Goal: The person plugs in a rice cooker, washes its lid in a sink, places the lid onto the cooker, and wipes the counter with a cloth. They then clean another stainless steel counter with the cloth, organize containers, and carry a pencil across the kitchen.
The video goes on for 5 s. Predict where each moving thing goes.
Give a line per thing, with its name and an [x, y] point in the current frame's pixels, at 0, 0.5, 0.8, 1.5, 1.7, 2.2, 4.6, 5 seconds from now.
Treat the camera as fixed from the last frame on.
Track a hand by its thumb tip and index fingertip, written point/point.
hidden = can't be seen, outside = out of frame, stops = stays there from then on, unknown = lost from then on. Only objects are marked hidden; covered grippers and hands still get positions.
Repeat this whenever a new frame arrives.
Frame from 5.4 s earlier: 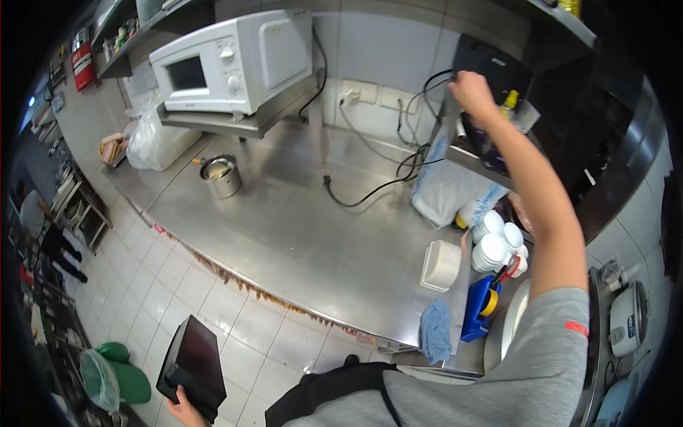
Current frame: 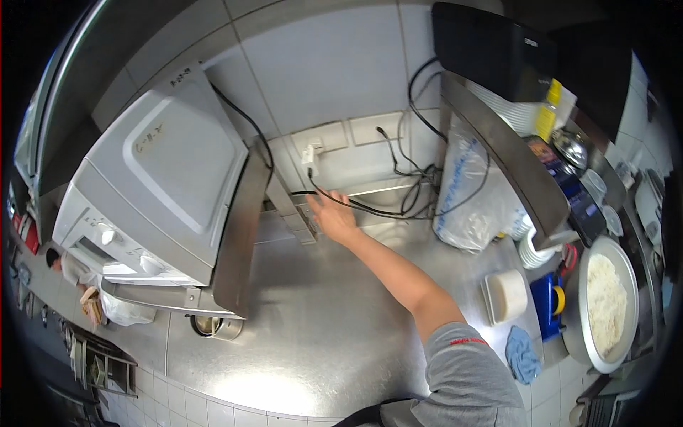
long black plastic tray: hidden hidden hidden hidden hidden hidden [282, 397] [319, 345]
white plastic container: [507, 296] [507, 296] [508, 294] [254, 326] [239, 308] [235, 292] stops
white plastic container: [488, 300] [488, 300] [490, 298] [282, 335] [235, 334] [244, 318] stops
blue cloth: [522, 354] [522, 354] [522, 354] [522, 354] [522, 354] [518, 352] [432, 345] [432, 345]
clear plastic bag with blue print: [473, 197] [473, 197] [473, 197] [473, 197] [473, 197] [473, 197] [472, 230] [477, 229]
right hand: [319, 215]/[311, 197] [416, 288]/[425, 256] [491, 316]/[529, 297] [249, 361]/[262, 324] [235, 358]/[247, 320] [515, 359]/[520, 343] [464, 240]/[480, 227] [507, 235]/[524, 224]

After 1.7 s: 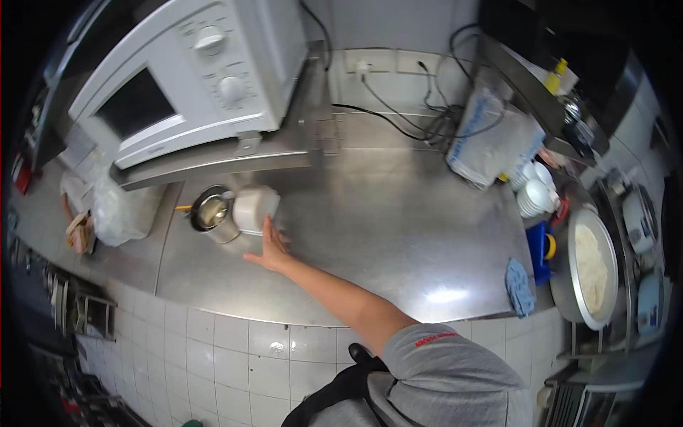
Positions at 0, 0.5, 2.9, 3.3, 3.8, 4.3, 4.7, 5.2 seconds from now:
long black plastic tray: hidden hidden [317, 277] [344, 239] [341, 222] stops
white plastic container: [256, 207] [253, 190] stops
white plastic container: [252, 228] [267, 210] stops
blue cloth: [520, 286] [516, 283] [446, 253] stops
clear plastic bag with blue print: [489, 139] [489, 139] [486, 157] [493, 154] [493, 154] [491, 132] [489, 138] [493, 141]
plastic-wrapped bottle with yellow label: [521, 153] [521, 153] [521, 153] [529, 169] [517, 156] [530, 195] [529, 201] [515, 191]
right hand: [248, 257]/[268, 214] [514, 288]/[518, 274] [476, 169]/[489, 163] [512, 173]/[526, 169] [513, 154]/[530, 146] [525, 219]/[532, 205] [521, 234]/[524, 215] [527, 180]/[515, 175]

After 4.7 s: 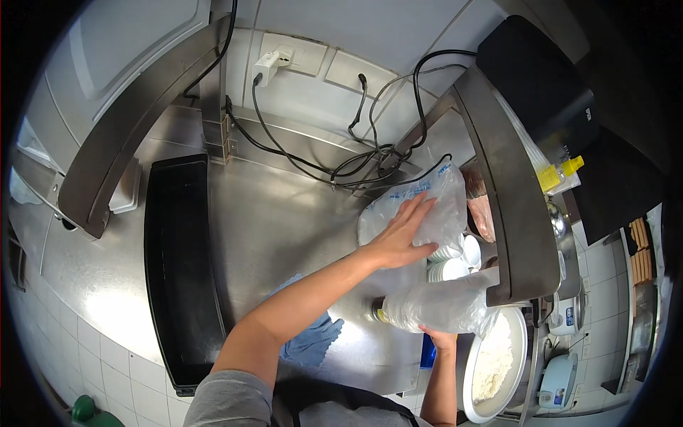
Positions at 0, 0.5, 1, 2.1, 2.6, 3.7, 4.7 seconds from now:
long black plastic tray: [185, 272] [185, 272] [185, 272] [241, 365] outside [420, 314] [424, 320]
plastic-wrapped bottle with yellow label: [438, 306] [421, 290] [420, 292] [412, 312] [412, 312] [416, 291] [415, 268]
left hand: [434, 245]/[428, 196] [410, 209]/[401, 176] [354, 262]/[346, 213] outside/[206, 396] outside [379, 316]/[370, 280] [352, 320]/[349, 287]
right hand: [415, 329]/[429, 306] [446, 272]/[434, 257] [439, 294]/[421, 273] outside/[299, 410] outside [441, 358]/[449, 344] [448, 353]/[460, 343]

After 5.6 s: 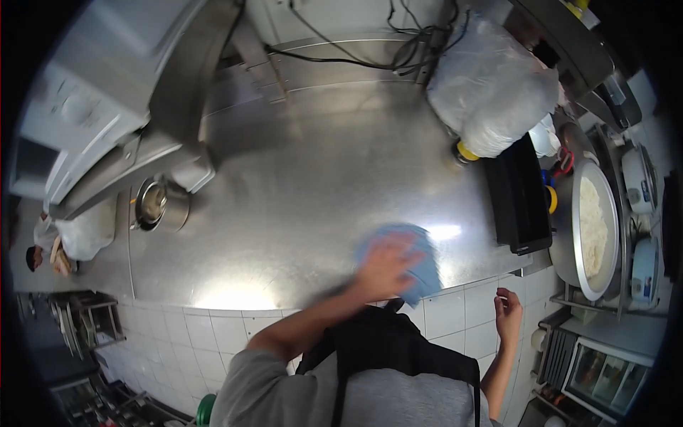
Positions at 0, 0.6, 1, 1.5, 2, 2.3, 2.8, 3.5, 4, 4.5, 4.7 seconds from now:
blue cloth: [403, 262] [374, 273] [396, 252] [224, 259] [172, 209] [172, 209] [172, 209] [142, 176] [145, 290] [364, 207] [328, 183]
steel pot with cup and spoons: [161, 204] [161, 204] [159, 206] [148, 249] [130, 333] [131, 288] [100, 263] [118, 272] [92, 300] [155, 268] [183, 237]
yellow pencil: [131, 208] [131, 208] [131, 208] [131, 208] [127, 205] [117, 217] [121, 284] [113, 287] [92, 319] [139, 261] [139, 235]
left hand: [398, 278]/[414, 254] [389, 300]/[388, 271] [164, 231]/[170, 233] [136, 273]/[139, 262] [131, 356]/[130, 350] [128, 311]/[129, 302] [124, 292]/[138, 293] [128, 293]/[129, 288] [105, 321]/[108, 315] [157, 280]/[160, 267] [150, 241]/[157, 237]
right hand: [498, 300]/[500, 292] [424, 312]/[423, 300] [371, 250]/[367, 223] [200, 266]/[199, 238] [142, 202]/[143, 186] [137, 221]/[137, 214] [158, 304]/[156, 296] [131, 187]/[129, 169] [141, 307]/[131, 294] [349, 218]/[371, 192] [300, 186]/[321, 159]

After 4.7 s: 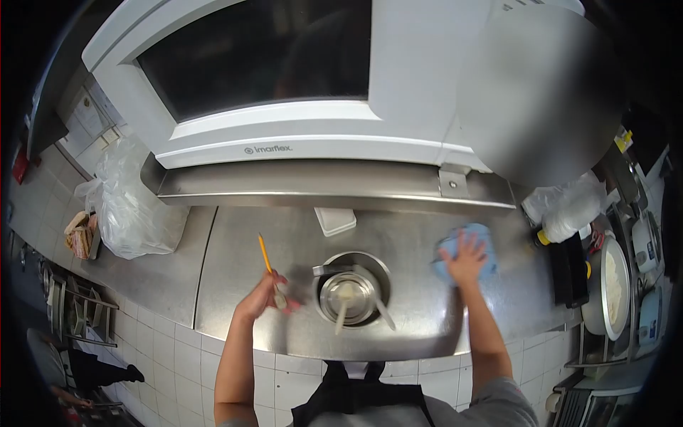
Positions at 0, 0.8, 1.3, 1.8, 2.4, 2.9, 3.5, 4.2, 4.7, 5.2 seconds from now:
white plastic container: [335, 219] [240, 238] [228, 309] [279, 338] [273, 349] [332, 367] [488, 307] [454, 237] [429, 205] [433, 198]
white plastic container: [339, 231] [262, 242] [248, 310] [292, 332] [316, 344] [489, 257] [482, 238] stops
blue cloth: [464, 254] hidden hidden [505, 266] [511, 269] stops
yellow pencil: [268, 263] [203, 240] [192, 325] hidden hidden hidden [461, 323] [400, 352] [368, 362] [366, 356]
left hand: [283, 274]/[282, 272] [252, 244]/[217, 235] [212, 331]/[212, 315] [245, 356]/[267, 340] [261, 383]/[285, 350] [283, 389]/[325, 366] [455, 322]/[479, 313] [396, 352]/[406, 364] [360, 359]/[375, 373] [355, 354]/[374, 369]
right hand: [442, 253]/[462, 234] [408, 214]/[415, 204] [421, 216]/[428, 205] [499, 257]/[514, 247] [347, 399]/[343, 391] [497, 290]/[496, 281] [482, 355]/[487, 341] [454, 271]/[452, 262] [435, 217]/[429, 218] [433, 210]/[433, 187]

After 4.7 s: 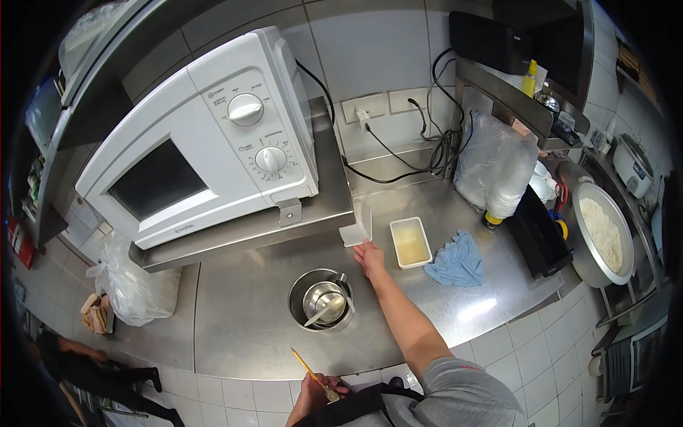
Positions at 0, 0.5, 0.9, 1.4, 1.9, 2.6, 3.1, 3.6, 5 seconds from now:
white plastic container: [410, 242] [410, 242] [410, 242] [380, 210] [362, 202] [365, 207] [365, 207] [365, 207] hidden
blue cloth: [456, 262] [456, 262] [456, 262] [456, 262] [456, 262] [370, 310] [468, 300] [314, 351] hidden
steel pot with cup and spoons: [322, 300] [322, 300] [322, 300] [322, 300] [322, 300] [322, 300] [298, 309] [251, 295] hidden
yellow pencil: [311, 371] [309, 367] [301, 373] [297, 368] [296, 372] [263, 313] [251, 297] [197, 294] hidden
left hand: [307, 371]/[323, 382] [303, 367]/[321, 379] [295, 373]/[314, 383] [294, 367]/[308, 378] [291, 370]/[308, 379] [280, 313]/[281, 318] [272, 318]/[264, 305] [215, 301]/[212, 301] outside
right hand: [362, 239]/[361, 241] [353, 233]/[347, 214] [353, 243]/[356, 211] [379, 239]/[384, 228] [360, 228]/[369, 204] [379, 312]/[383, 289] [456, 306]/[474, 294] [319, 392]/[328, 375] unknown

